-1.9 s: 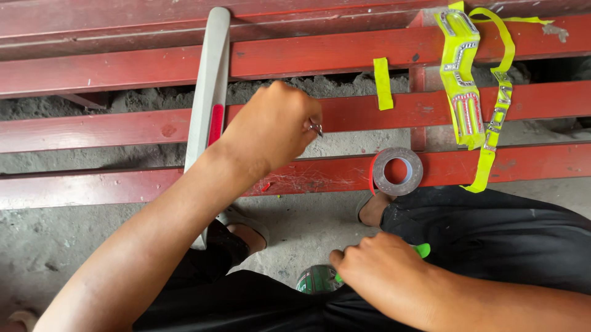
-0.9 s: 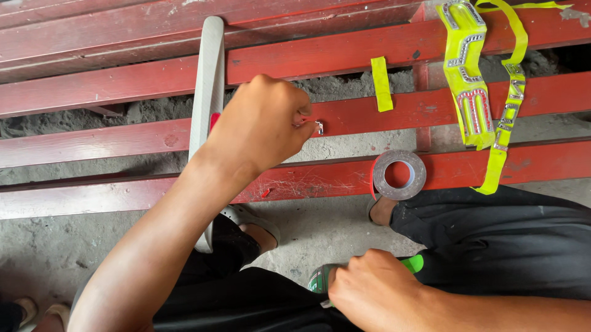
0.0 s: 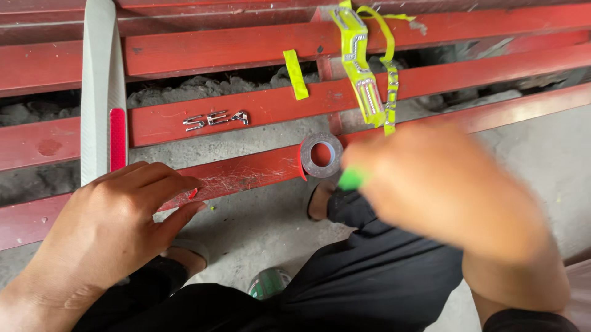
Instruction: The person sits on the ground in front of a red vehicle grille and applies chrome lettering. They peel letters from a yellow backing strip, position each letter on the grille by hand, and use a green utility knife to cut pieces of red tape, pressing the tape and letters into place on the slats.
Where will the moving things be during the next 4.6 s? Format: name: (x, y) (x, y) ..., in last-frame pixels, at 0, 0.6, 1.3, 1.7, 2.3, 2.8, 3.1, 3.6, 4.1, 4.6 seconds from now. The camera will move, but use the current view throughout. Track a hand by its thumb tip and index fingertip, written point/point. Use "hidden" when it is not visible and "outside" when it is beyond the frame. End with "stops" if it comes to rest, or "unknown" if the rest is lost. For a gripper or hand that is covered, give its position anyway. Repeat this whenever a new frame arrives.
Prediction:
green utility knife: (351, 179) (433, 40) (453, 114) (442, 108) (438, 111) (442, 110) (438, 113) (435, 110) (428, 117) (439, 109)
chrome letter L: (390, 123) (390, 123) (390, 123) hidden hidden hidden (402, 112) (357, 122) (274, 165) (212, 177)
narrow yellow backing strip with letters: (392, 85) (392, 85) (392, 85) (392, 85) (398, 86) (398, 83) (405, 79) (401, 88) (400, 87) (404, 76)
left hand: (190, 208)/(188, 190) (195, 195)/(197, 175) (383, 156)/(377, 153) (383, 126)/(382, 122) (392, 134)/(389, 125) (394, 124)/(394, 117) (409, 108)/(400, 105) (357, 112)/(354, 115) (267, 160)/(265, 159) (197, 178)/(199, 175)
right hand: (371, 179)/(361, 174) (399, 64)/(408, 63) (412, 114)/(398, 123) (403, 142)/(405, 131) (403, 144)/(407, 121) (406, 145)/(416, 121) (405, 147)/(415, 120) (407, 139)/(410, 106) (407, 121)/(402, 114) (401, 121)/(407, 115)

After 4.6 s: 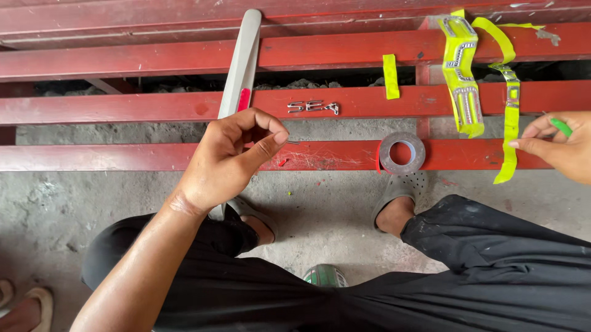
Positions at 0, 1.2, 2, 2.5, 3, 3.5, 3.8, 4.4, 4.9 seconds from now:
green utility knife: (561, 127) outside (445, 147) (422, 137) (397, 144) (390, 145) (385, 145) (366, 147) (359, 149)
roll of red tape: (401, 154) (401, 154) (399, 151) (394, 155) (352, 152) (349, 153) (349, 154) (358, 175) (359, 182)
chrome letter L: (291, 142) (290, 156) (321, 156) (323, 153) hidden hidden hidden (323, 157) (323, 157)
left hand: (279, 139)/(282, 138) (273, 159)/(273, 156) (303, 165)/(304, 159) (308, 162)/(305, 148) (310, 169)/(309, 147) (304, 165)/(302, 145) (300, 159)/(298, 148) (298, 169)/(295, 156) (304, 169)/(303, 160)
right hand: (503, 136)/(514, 131) (541, 139)/(589, 155) (410, 155)/(414, 126) (397, 149)/(401, 131) (362, 155)/(370, 133) (358, 159)/(351, 130) (349, 163)/(340, 133) (339, 168)/(338, 162) (329, 167)/(335, 166)

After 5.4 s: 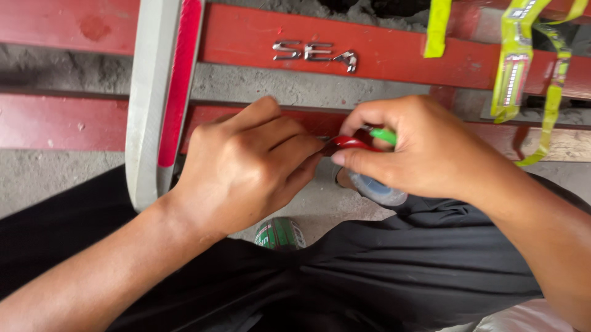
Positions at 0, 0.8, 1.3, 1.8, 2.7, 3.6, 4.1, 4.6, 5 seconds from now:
green utility knife: (383, 136) (417, 222) (553, 306) (547, 261) (443, 174) (410, 152) (409, 141) (406, 142) (404, 143)
roll of red tape: (377, 180) (426, 231) (548, 313) (532, 268) (393, 176) (387, 173) (389, 167) (386, 169) (389, 175)
chrome letter L: (323, 138) (323, 138) (323, 138) (323, 138) hidden (335, 129) (338, 132) (337, 137) (337, 141)
left hand: (307, 156)/(309, 149) (355, 116)/(348, 95) outside (549, 88)/(571, 66) (352, 189)/(356, 152) (330, 160)/(324, 135) (305, 148)/(295, 143) stops
right hand: (333, 162)/(339, 142) (422, 242)/(416, 229) outside/(523, 300) (513, 290)/(504, 261) (389, 195)/(369, 150) (363, 158)/(363, 151) (362, 153)/(358, 145) (353, 154)/(355, 145) (359, 160)/(360, 158)

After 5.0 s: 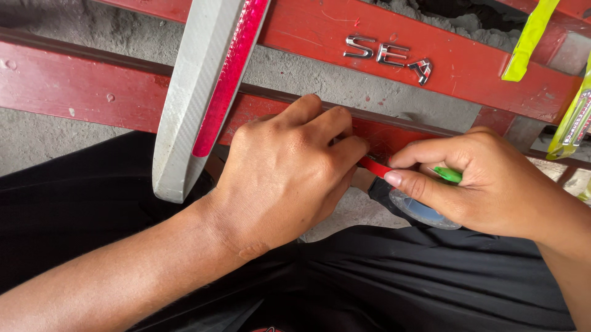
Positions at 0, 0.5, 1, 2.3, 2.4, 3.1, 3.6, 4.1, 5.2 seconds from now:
green utility knife: (449, 174) (464, 172) (461, 178) (466, 212) (459, 208) (446, 185) (465, 182) (462, 173) (475, 184)
roll of red tape: (425, 205) (439, 205) (438, 210) (437, 248) (431, 244) (418, 225) (431, 224) (431, 218) (442, 228)
chrome letter L: (372, 157) (377, 158) (375, 156) hidden hidden (379, 169) (378, 168) (376, 167) (373, 163)
left hand: (350, 168)/(337, 161) (352, 165)/(348, 161) (360, 174)/(344, 162) (374, 164)/(449, 144) (379, 167)/(439, 140) (373, 160)/(431, 128) (370, 156)/(431, 120) (373, 175)/(420, 109) (375, 183)/(421, 116)
right hand: (396, 184)/(394, 179) (406, 182)/(402, 177) (399, 185)/(397, 177) (409, 211)/(405, 210) (404, 207)/(401, 209) (392, 186)/(383, 187) (406, 182)/(397, 183) (405, 177)/(398, 175) (417, 189)/(405, 188)

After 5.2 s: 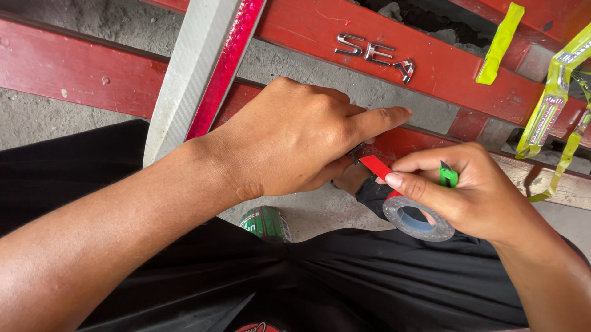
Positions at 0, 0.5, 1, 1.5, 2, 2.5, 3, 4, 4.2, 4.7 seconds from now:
green utility knife: (448, 176) (434, 182) (435, 178) (433, 174) (431, 174) (429, 174) (427, 174) (426, 175) stops
roll of red tape: (418, 218) (405, 216) (402, 211) (402, 210) (403, 207) stops
left hand: (358, 172)/(399, 109) (350, 178)/(396, 112) (354, 151)/(398, 112) (359, 143)/(395, 121) (356, 142)/(394, 121) (357, 140)/(392, 121) (357, 142)/(393, 119) (357, 145)/(375, 134) (354, 147)/(376, 130) (351, 147)/(373, 129)
right hand: (396, 181)/(386, 182) (385, 183)/(380, 185) (385, 175)/(380, 175) (381, 172)/(379, 172) (381, 171)/(381, 172) (380, 170)/(380, 172) (380, 172)/(379, 171) (377, 175)/(378, 175) stops

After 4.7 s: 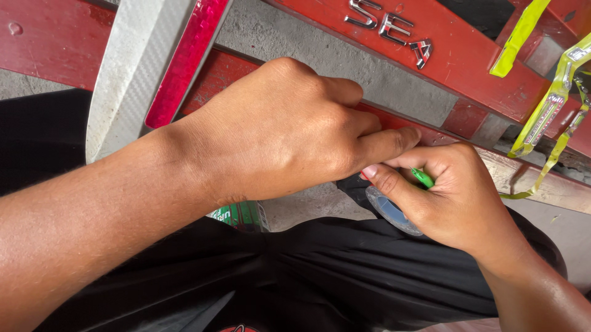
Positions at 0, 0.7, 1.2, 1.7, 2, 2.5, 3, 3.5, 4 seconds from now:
green utility knife: (423, 178) (425, 175) (428, 179) (428, 179) (429, 180) (447, 179) (430, 176) (425, 173) (434, 181)
roll of red tape: (395, 208) (395, 207) (394, 206) (396, 204) (396, 208) (408, 207) (402, 207) stops
left hand: (354, 146)/(382, 127) (353, 148)/(388, 124) (358, 143)/(397, 123) (354, 143)/(396, 119) (359, 148)/(381, 132) (363, 149)/(384, 134) (358, 154)/(366, 144) (354, 151)/(380, 142) (361, 154)/(383, 136)
right hand: (370, 174)/(371, 172) (371, 171)/(370, 175) (373, 174)/(371, 169) (373, 173)/(374, 167) (376, 175)/(378, 175) (389, 175)/(387, 174) (381, 175)/(386, 178) (379, 177)/(385, 181) (377, 180)/(381, 175)

